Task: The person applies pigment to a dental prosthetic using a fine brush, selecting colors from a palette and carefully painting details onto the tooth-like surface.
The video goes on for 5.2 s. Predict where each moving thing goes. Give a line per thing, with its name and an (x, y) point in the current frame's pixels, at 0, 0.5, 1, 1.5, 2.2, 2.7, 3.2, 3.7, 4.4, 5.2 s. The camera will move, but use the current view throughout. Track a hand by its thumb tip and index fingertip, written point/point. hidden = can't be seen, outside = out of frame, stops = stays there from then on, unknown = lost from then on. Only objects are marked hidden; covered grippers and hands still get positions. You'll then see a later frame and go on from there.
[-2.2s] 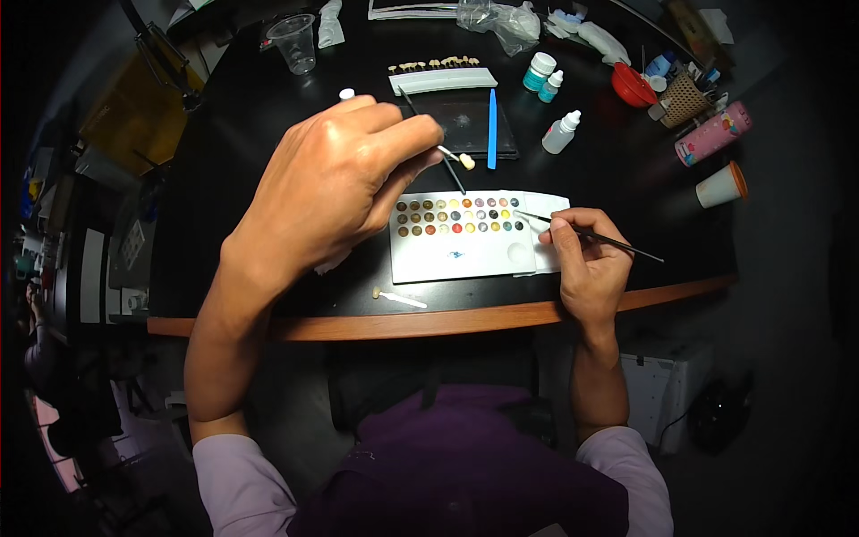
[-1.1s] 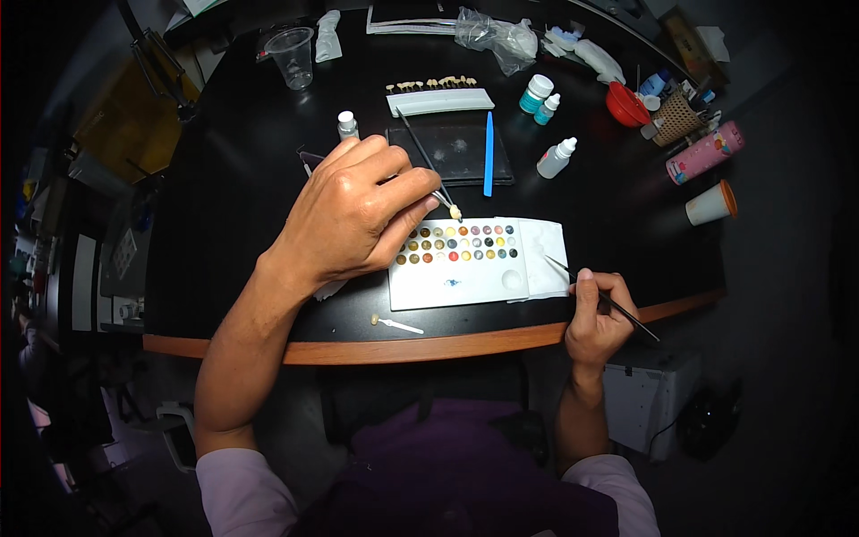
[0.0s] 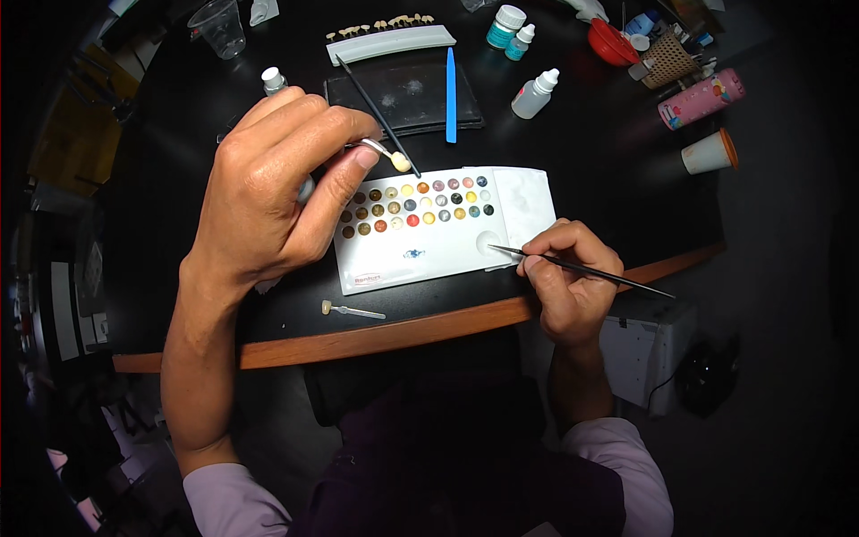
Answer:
fine black-handled paintbrush: (582, 270) (579, 272) (576, 272) (599, 270) (604, 264) (587, 266) (579, 264) (584, 261) (602, 249) (604, 251)
metal tweezers: (369, 144) (374, 144) (378, 149) (377, 145) (376, 152) (380, 154) (387, 163) (386, 158) (379, 150) (381, 152)
ivory dental crown: (400, 161) (404, 162) (407, 166) (406, 164) (403, 170) (408, 172) (416, 184) (416, 180) (401, 167) (405, 168)
left hand: (357, 149)/(365, 135) (362, 152)/(369, 137) (361, 157)/(371, 140) (359, 152)/(371, 138) (354, 157)/(365, 142) (359, 163)/(369, 146) (367, 165)/(376, 151) (365, 164)/(373, 147) (353, 157)/(368, 143) (351, 161)/(368, 144)
right hand: (531, 254)/(528, 252) (529, 258)/(525, 253) (526, 259)/(522, 254) (550, 243)/(547, 240) (564, 228)/(567, 221) (546, 236)/(549, 236) (531, 250)/(525, 250) (541, 243)/(534, 242) (552, 246)/(546, 244) (562, 249)/(555, 246)

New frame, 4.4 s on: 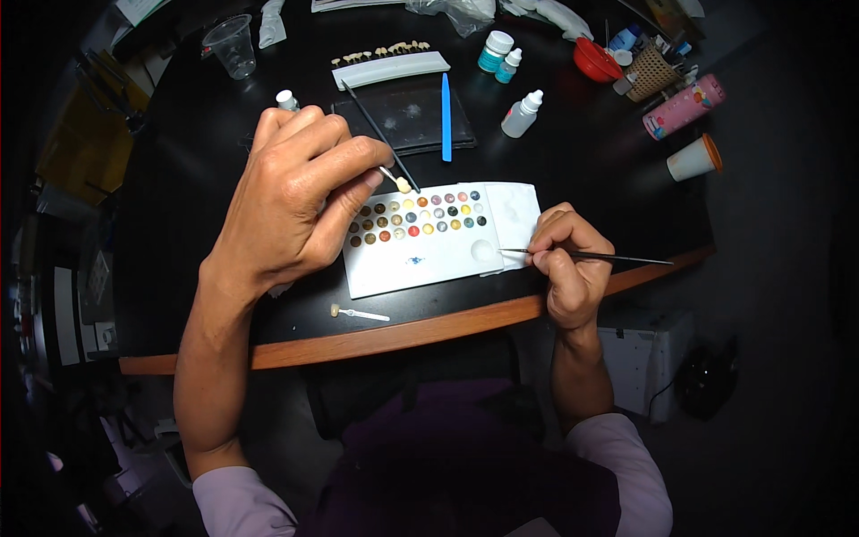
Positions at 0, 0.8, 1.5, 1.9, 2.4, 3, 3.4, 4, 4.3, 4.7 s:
fine black-handled paintbrush: (587, 255) (588, 256) (549, 234) (535, 264) (525, 292) (523, 296) (523, 296) (525, 304) (523, 302) (517, 302)
metal tweezers: (384, 170) (386, 172) (384, 211) (386, 231) (388, 248) stops
ivory dental crown: (403, 185) (406, 187) (396, 233) (395, 257) (395, 278) stops
left hand: (361, 177)/(375, 165) (359, 180)/(375, 165) (364, 230)/(378, 207) (362, 253)/(402, 210) (359, 269)/(387, 234) (356, 270)/(388, 234) (364, 271)/(374, 237) (356, 268)/(393, 232) (355, 269)/(388, 232) (357, 270)/(387, 236)
right hand: (540, 255)/(535, 253) (549, 257)/(543, 255) (464, 249)/(485, 243) (462, 262)/(481, 259) (463, 284)/(471, 284) (454, 286)/(460, 287) stops

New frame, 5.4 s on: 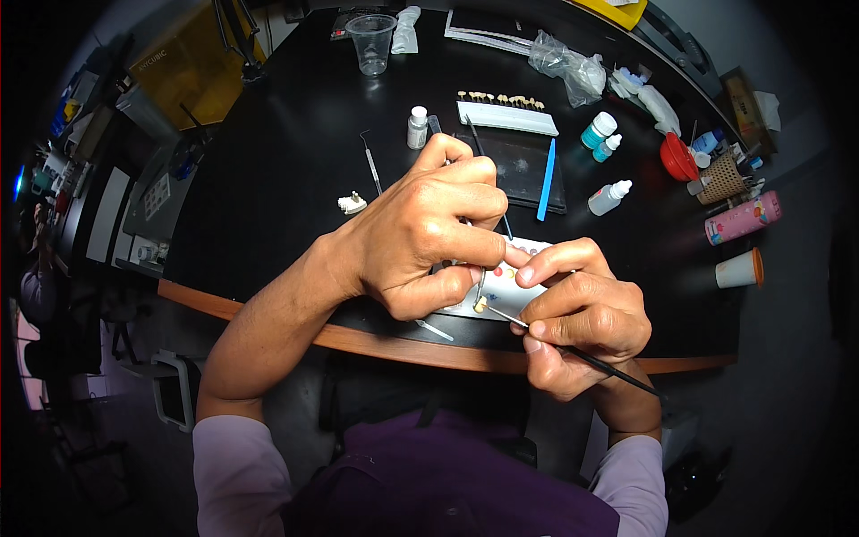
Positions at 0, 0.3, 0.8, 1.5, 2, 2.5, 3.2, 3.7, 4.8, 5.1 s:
left hand: (451, 281)/(489, 262) (450, 283)/(491, 263) (451, 282)/(493, 262) (450, 284)/(489, 263) (460, 286)/(465, 261) (465, 283)/(472, 261) (467, 285)/(472, 264) (456, 286)/(477, 263) (459, 285)/(477, 263) (465, 284)/(465, 263)

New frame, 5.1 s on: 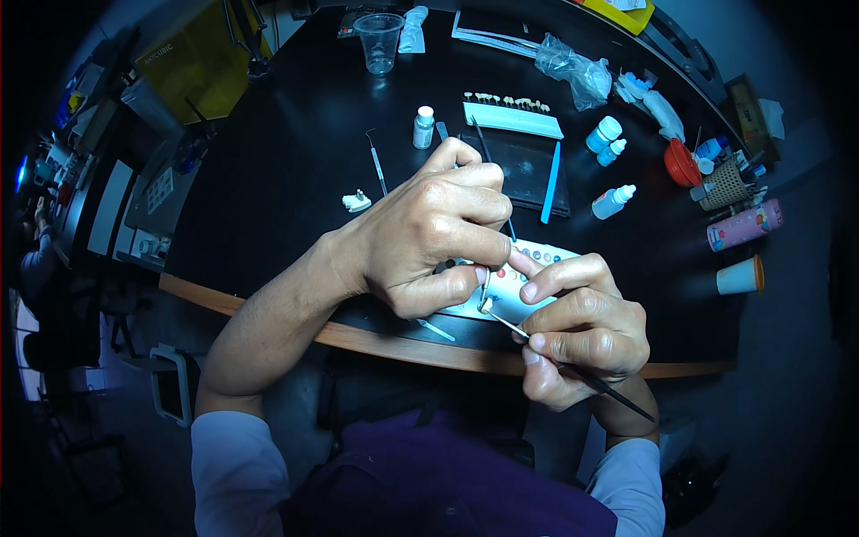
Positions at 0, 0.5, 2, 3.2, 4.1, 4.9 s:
fine black-handled paintbrush: (574, 369) (576, 371) (575, 365) (572, 355) (582, 358) (602, 334)
metal tweezers: (486, 279) (486, 281) (475, 255) (475, 247) (486, 290) (511, 263)
ivory dental crown: (486, 305) (484, 307) (483, 312) (482, 322) (482, 322) (522, 277)
left hand: (468, 285)/(469, 263) (462, 286)/(486, 266) (467, 300)/(469, 270) (463, 301)/(466, 276) (466, 303)/(480, 278) (495, 271)/(518, 266)
right hand: (523, 342)/(535, 346) (528, 344)/(540, 351) (534, 339)/(545, 350) (537, 342)/(548, 348) (530, 343)/(539, 340) (564, 314)/(581, 307)

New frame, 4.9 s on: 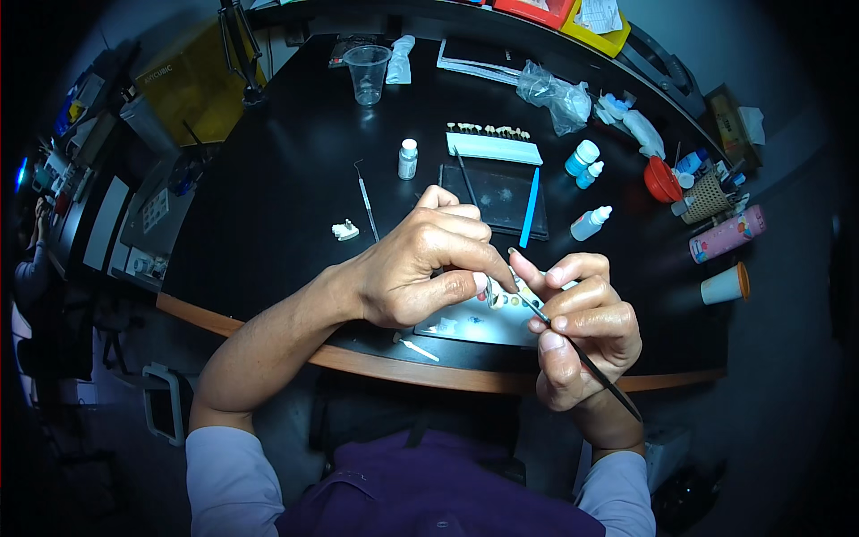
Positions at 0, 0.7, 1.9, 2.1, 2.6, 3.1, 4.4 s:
fine black-handled paintbrush: (574, 348) (580, 336) (574, 338) (578, 334) (583, 343) (601, 368) (593, 364)
metal tweezers: (487, 286) (491, 270) (491, 269) (493, 267) (490, 266) (477, 247) (475, 258)
ivory dental crown: (498, 298) (502, 274) (505, 274) (508, 271) (506, 271) (493, 252) (490, 264)
left hand: (472, 294)/(495, 288) (483, 271)/(505, 266) (482, 268)/(500, 261) (483, 266)/(503, 261) (479, 266)/(500, 264) (461, 241)/(473, 232) (458, 249)/(471, 235)
right hand: (538, 331)/(552, 323) (543, 308)/(560, 307) (540, 313)/(554, 311) (547, 314)/(561, 311) (555, 317)/(570, 313) (573, 345)/(580, 339) (552, 344)/(557, 343)

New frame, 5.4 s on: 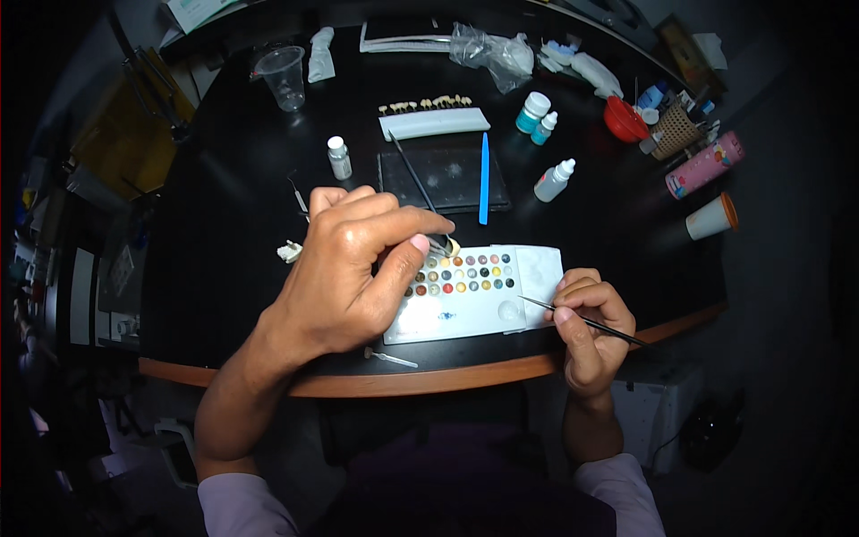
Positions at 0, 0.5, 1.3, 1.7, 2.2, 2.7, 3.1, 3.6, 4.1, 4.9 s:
fine black-handled paintbrush: (585, 321) (560, 295) (549, 341) (546, 341) (539, 346) (537, 346) (540, 343) (539, 346) stops
metal tweezers: (435, 247) (439, 237) (450, 261) (450, 260) (452, 260) (460, 255) (463, 256) (462, 256) (456, 259) (454, 257)
ivory dental crown: (452, 248) (453, 232) (466, 257) (466, 258) (468, 258) (476, 247) (479, 248) (476, 248) (471, 251) (470, 252)
left hand: (415, 246)/(433, 228) (421, 239)/(455, 239) (435, 261)/(457, 250) (436, 261)/(456, 253) (435, 261)/(454, 250) (430, 258)/(447, 249) (430, 256)/(446, 252) (430, 256)/(447, 248) stops
right hand: (554, 311)/(558, 306) (501, 271)/(526, 270) (493, 305)/(521, 303) (488, 303)/(515, 306) (485, 305)/(514, 310) (491, 300)/(511, 304) (494, 298)/(514, 302) (491, 303)/(512, 305) (488, 305)/(513, 310) (485, 307)/(509, 312)

